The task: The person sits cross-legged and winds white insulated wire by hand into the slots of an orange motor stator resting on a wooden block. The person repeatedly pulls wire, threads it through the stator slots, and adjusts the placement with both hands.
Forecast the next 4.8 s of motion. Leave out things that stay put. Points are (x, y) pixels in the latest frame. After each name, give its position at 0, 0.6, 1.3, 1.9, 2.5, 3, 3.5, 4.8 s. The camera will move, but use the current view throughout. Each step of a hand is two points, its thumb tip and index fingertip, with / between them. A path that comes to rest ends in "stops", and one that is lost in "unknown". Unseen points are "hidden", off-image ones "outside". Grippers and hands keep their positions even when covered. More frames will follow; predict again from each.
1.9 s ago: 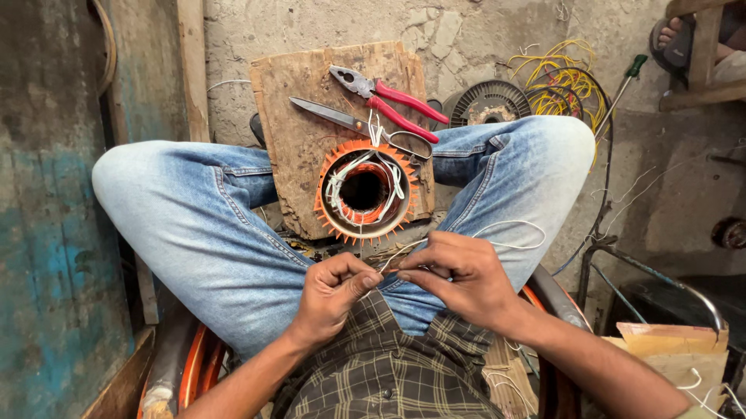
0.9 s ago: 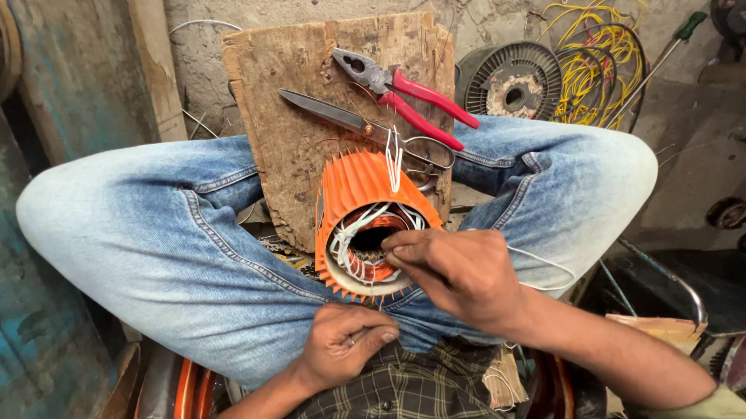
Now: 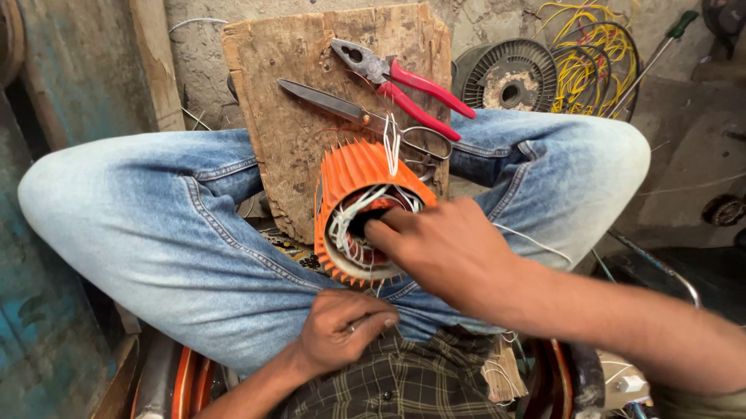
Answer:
white insulated wire: (504, 229) (405, 281) (395, 278) (400, 275) (400, 274) (399, 274) (402, 276) (457, 268)
left hand: (392, 318)/(391, 313) (402, 320)/(396, 314) (404, 321)/(398, 315) (404, 320)/(398, 315) (404, 321)/(398, 315) (404, 319)/(398, 313) (400, 312)/(395, 305) (390, 298)/(382, 282)
right hand: (401, 251)/(393, 235) (392, 237)/(380, 225) (380, 240)/(384, 231) (382, 232)/(383, 225) (381, 234)/(385, 225) (382, 232)/(381, 223) (382, 231)/(387, 224) (381, 233)/(373, 221)

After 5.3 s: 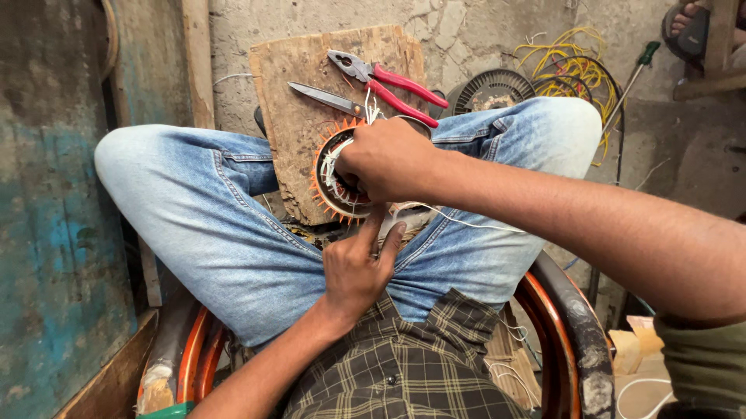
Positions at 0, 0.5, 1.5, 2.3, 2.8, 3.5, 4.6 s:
white insulated wire: (437, 211) (446, 216) (432, 211) (468, 189) (458, 186) (399, 217) (390, 177)
left hand: (400, 227)/(383, 194) (392, 224)/(382, 189) (371, 213)/(368, 208) (373, 248)/(374, 221) (380, 239)/(379, 203) (374, 234)/(374, 218) (364, 224)/(364, 222)
right hand: (369, 184)/(364, 174) (369, 184)/(365, 173) (365, 193)/(358, 175) (406, 245)/(384, 229) (413, 203)/(391, 193) (412, 188)/(415, 167) (376, 232)/(369, 203)

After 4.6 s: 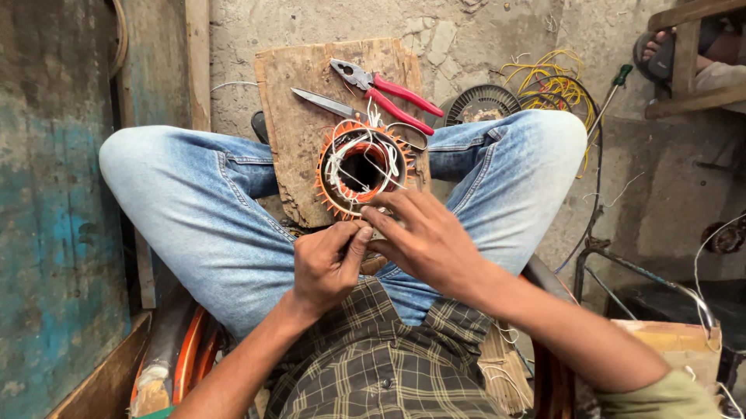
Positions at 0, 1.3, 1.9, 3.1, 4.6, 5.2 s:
white insulated wire: (390, 180) (407, 231) (375, 212) (384, 293) (403, 277) (464, 250)
left hand: (366, 227)/(366, 225) (395, 261)/(390, 244) (376, 248)/(365, 251) (394, 330)/(399, 284) (417, 300)/(427, 283) (375, 229)/(365, 187)
right hand: (377, 234)/(372, 204) (436, 251)/(434, 254) (405, 228)/(394, 233) (417, 381)/(414, 369) (386, 263)/(381, 247) (404, 170)/(404, 175)

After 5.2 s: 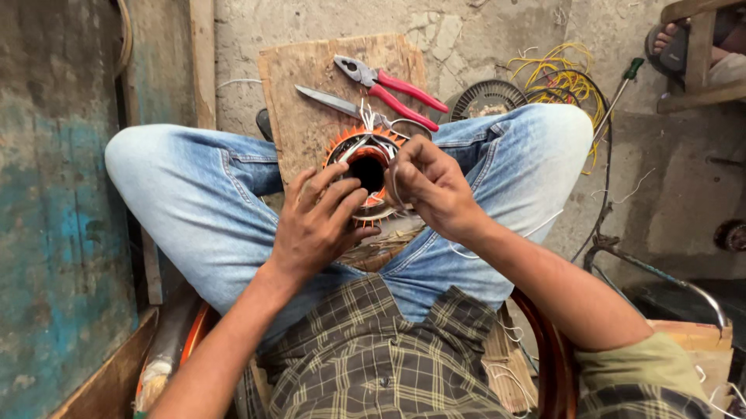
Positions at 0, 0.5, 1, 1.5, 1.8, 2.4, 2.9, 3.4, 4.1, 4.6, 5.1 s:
white insulated wire: (464, 253) (472, 252) (497, 247) (506, 248) (516, 245) (449, 300) (518, 211) (508, 225) (518, 234) (508, 290) (535, 261)
left hand: (376, 230)/(365, 188) (365, 229)/(363, 194) (360, 219)/(372, 205) (357, 220)/(380, 203) (362, 225)/(380, 205) (360, 222)/(375, 204) (366, 229)/(376, 205) (367, 225)/(376, 204) (365, 229)/(373, 207) (363, 226)/(371, 209) (361, 221)/(371, 201)
right hand: (405, 172)/(404, 176) (391, 181)/(399, 182) (399, 198)/(407, 198) (405, 229)/(412, 225) (423, 224)/(432, 193) outside/(486, 398) (412, 237)/(429, 177) (400, 171)/(399, 196) (429, 178)/(438, 206) (323, 189)/(339, 198) (404, 170)/(430, 188)

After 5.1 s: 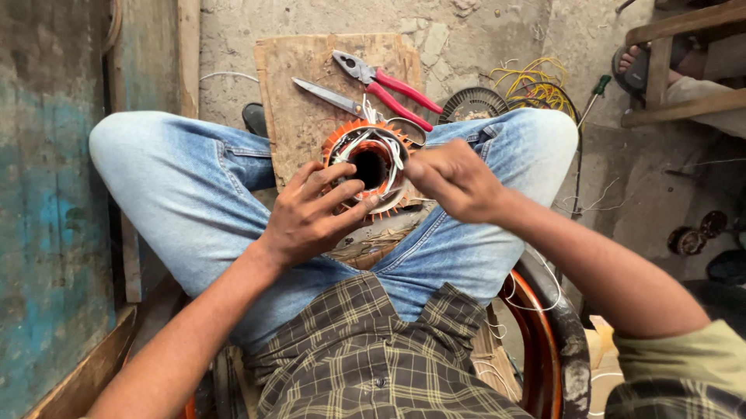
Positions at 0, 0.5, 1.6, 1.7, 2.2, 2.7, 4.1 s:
white insulated wire: (540, 261) (482, 204) (494, 211) stops
left hand: (364, 217)/(376, 198) (361, 222)/(374, 199) (383, 220)/(392, 181) (382, 218)/(393, 179) (380, 221)/(381, 175) (388, 216)/(388, 177) (394, 214)/(397, 159)
right hand: (414, 167)/(437, 186) (449, 242)/(462, 250) (404, 284)/(431, 280) (396, 291)/(425, 285) (391, 292)/(420, 281) stops

